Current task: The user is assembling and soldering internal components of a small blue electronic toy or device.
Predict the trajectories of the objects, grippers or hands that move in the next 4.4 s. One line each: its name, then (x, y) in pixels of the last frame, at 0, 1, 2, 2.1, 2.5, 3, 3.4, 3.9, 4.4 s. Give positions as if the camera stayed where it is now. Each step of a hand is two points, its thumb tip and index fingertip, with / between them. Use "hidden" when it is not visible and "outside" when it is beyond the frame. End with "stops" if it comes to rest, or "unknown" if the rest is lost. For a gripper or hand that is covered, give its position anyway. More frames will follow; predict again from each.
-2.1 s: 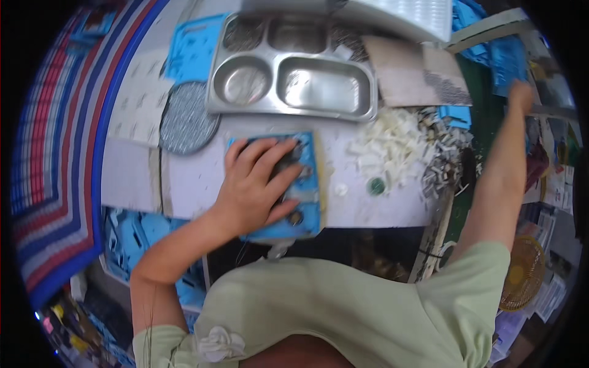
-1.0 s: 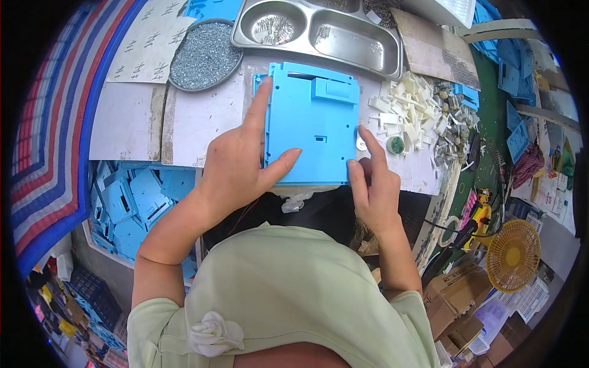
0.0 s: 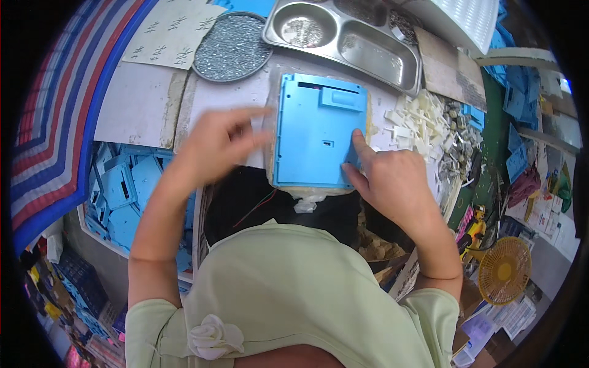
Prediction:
left hand: (263, 131)/(263, 102) (287, 96)/(277, 94) (280, 107)/(269, 103) (279, 107)/(268, 103) (278, 105)/(266, 103) (289, 97)/(273, 95) (285, 99)/(270, 99) (298, 155)/(299, 144) (303, 139)/(308, 121)
right hand: (349, 168)/(358, 136) (335, 54)/(338, 49) (370, 92)/(374, 85) (370, 92)/(373, 84) (367, 84)/(372, 84) (369, 86)/(372, 78) (354, 138)/(362, 127) (360, 148)/(361, 125) (341, 183)/(350, 168)

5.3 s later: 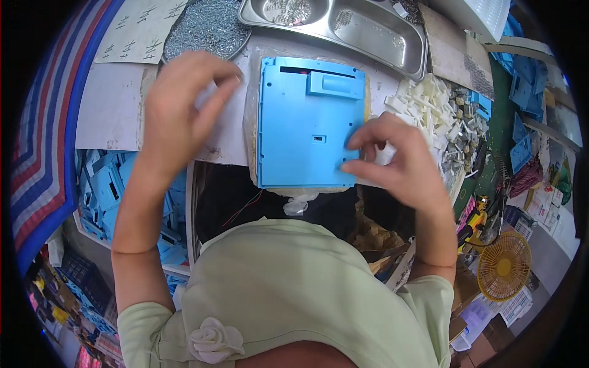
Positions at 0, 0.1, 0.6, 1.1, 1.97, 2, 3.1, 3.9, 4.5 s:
grey electric screwdriver: (514, 42) (515, 51) (517, 99) (489, 229) (454, 261) (449, 264) (516, 132) (480, 182) (484, 193)
left hand: (232, 84)/(227, 77) (267, 131)/(263, 124) (319, 159)/(319, 153) (321, 162)/(327, 154) (307, 157)/(294, 152) (307, 158)/(293, 152) (308, 164)/(294, 159) (308, 156)/(297, 153) (299, 155)/(302, 147)
right hand: (356, 160)/(360, 146) (434, 72)/(445, 54) unknown

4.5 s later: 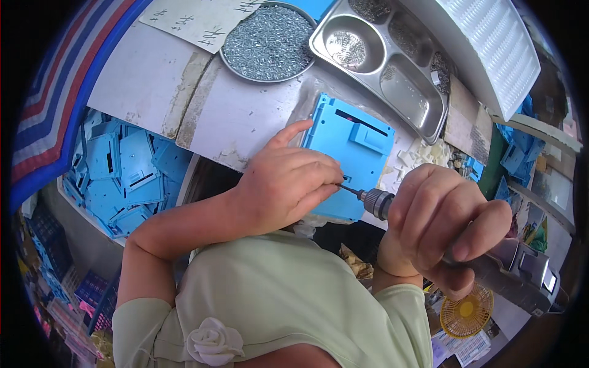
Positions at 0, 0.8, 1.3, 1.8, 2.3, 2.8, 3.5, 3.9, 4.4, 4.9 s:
grey electric screwdriver: (469, 247) (456, 111) (447, 134) (485, 208) (459, 258) (417, 246) (401, 275) (387, 302) (373, 321) (480, 237)
left hand: (325, 187)/(333, 182) (275, 53)/(272, 49) (283, 49)/(279, 44) (295, 138)/(303, 125) (297, 170)/(308, 157) (258, 146)/(260, 146) (292, 184)/(287, 179) (267, 129)/(280, 119) (326, 171)/(343, 163) (321, 184)/(346, 171)
right hand: (447, 315)/(461, 252) (392, 79)/(404, 71) (373, 109)/(390, 112) (505, 255)/(509, 188) (478, 312)/(483, 257) (334, 243)/(358, 202) (381, 331)/(388, 242) (353, 315)/(372, 263) (304, 275)/(318, 263) (473, 217)/(472, 205)

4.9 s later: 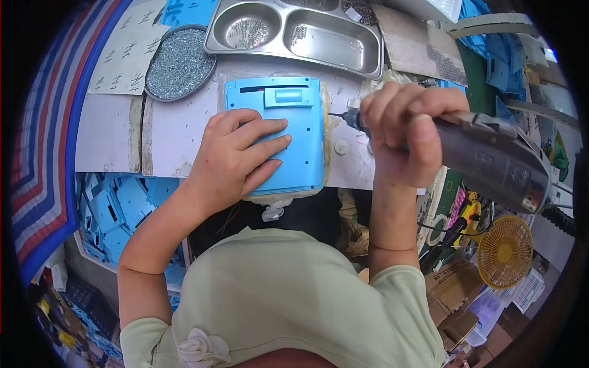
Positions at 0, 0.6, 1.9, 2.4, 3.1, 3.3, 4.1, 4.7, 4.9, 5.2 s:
blue toy housing with circuit board and wires: hidden hidden hidden hidden (245, 100) (281, 141) (273, 136) stops
grey electric screwdriver: (456, 147) (457, 187) (492, 108) (511, 139) outside stops
left hand: (268, 164)/(284, 141) (273, 132)/(277, 100) unknown
right hand: (422, 121)/(418, 108) (405, 191)/(411, 158) (464, 55)/(462, 57) (490, 83)/(490, 70) (299, 107)/(274, 87) (333, 107)/(313, 128) (322, 209)/(329, 209) (281, 199)/(276, 176) (254, 204)/(246, 188) (251, 202)/(252, 191)

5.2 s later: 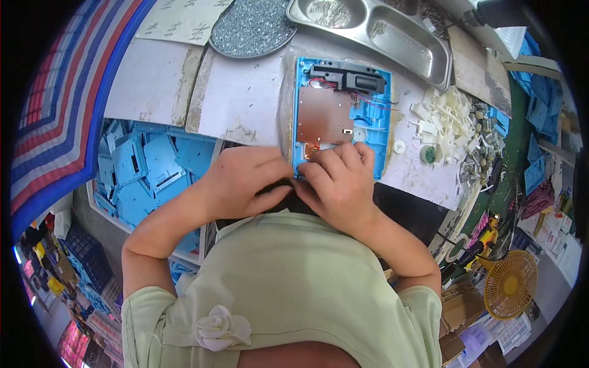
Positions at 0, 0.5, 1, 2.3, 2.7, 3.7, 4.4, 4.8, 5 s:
left hand: (289, 192)/(288, 180) (287, 178)/(288, 170) (287, 182)/(287, 173) (281, 176)/(287, 164) (339, 100)/(342, 85) (395, 46)/(400, 44) (342, 143)/(352, 136) (341, 147)/(353, 150) (347, 142)/(355, 144)
right hand: (301, 181)/(307, 170) outside unknown

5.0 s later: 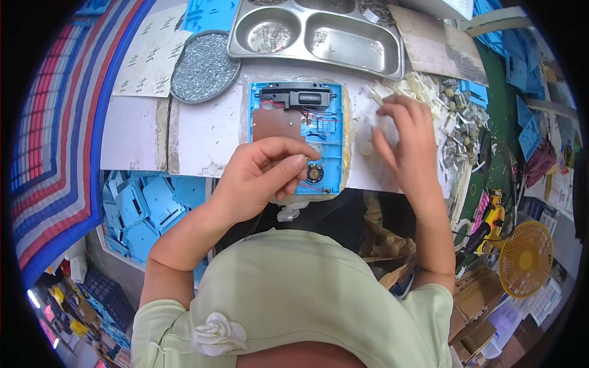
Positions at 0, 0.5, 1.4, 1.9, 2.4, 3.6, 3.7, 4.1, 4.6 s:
white plastic lever: (385, 127) (322, 185) (334, 154) (322, 153) (326, 150) stops
small metal motor with white cap: hidden hidden hidden hidden hidden (429, 153) (428, 153) (441, 177) (409, 151)
left hand: (300, 159)/(313, 159) (312, 187)/(322, 186) (293, 146)/(293, 141) (299, 147)/(300, 142) (291, 146)/(294, 137) (443, 52)/(435, 46) (439, 44)/(433, 38) (441, 43)/(439, 39) (462, 79)/(466, 73)
right hand: (381, 128)/(384, 110) (341, 200)/(330, 180) (356, 169)/(357, 153) (340, 165)/(336, 149) (370, 156)/(368, 139) (437, 171)/(434, 140) (438, 171)/(433, 134) (446, 189)/(444, 157) (411, 161)/(413, 140)

